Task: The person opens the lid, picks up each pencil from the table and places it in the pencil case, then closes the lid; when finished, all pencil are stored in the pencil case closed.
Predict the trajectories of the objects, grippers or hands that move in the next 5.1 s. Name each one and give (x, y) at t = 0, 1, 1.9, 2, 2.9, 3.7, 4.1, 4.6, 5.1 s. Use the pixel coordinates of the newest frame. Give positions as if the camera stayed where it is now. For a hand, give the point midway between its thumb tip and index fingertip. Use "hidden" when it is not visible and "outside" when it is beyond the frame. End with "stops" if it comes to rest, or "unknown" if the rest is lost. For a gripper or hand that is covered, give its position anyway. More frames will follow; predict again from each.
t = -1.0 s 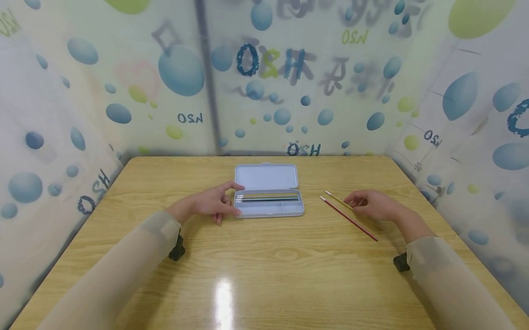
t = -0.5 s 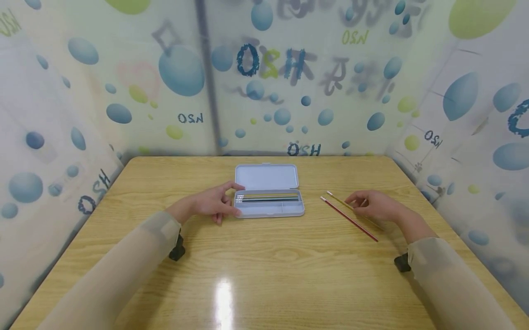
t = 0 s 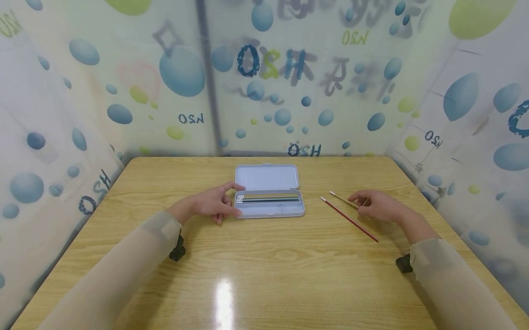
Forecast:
yellow pencil: (356, 207) (351, 194) (312, 190) (308, 191) (269, 194) stops
right hand: (349, 207) (341, 194) (308, 191) (304, 192) (269, 194) (269, 194) (283, 195) (311, 198) (334, 208)

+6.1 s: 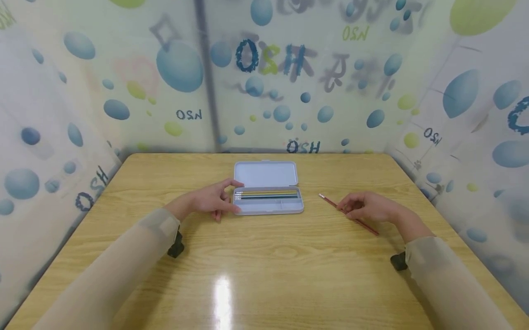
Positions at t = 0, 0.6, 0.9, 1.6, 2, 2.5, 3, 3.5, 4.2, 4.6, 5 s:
red pencil: (348, 214) (349, 214) (349, 210) (337, 195) (327, 193) (308, 188) (278, 188) (268, 190) stops
left hand: (237, 198) (237, 198) (237, 198) (237, 198) (237, 198) (237, 198) (237, 198) (237, 198) (237, 198) (237, 195) (229, 179)
right hand: (338, 213) (338, 213) (339, 210) (329, 194) (319, 193) (300, 190) (275, 190) (263, 191) (266, 189) (287, 188) (303, 185)

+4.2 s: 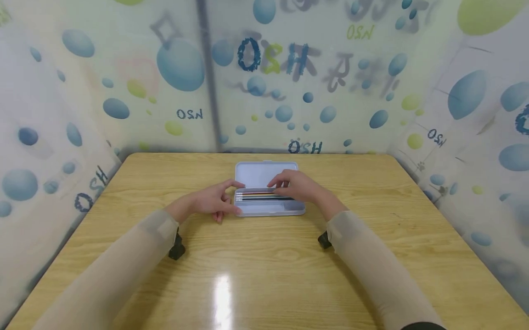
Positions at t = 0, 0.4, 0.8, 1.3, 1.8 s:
left hand: (239, 199) (238, 196) (230, 179) (232, 168) (233, 167)
right hand: (268, 190) (289, 190) (305, 187) (297, 172) (293, 170)

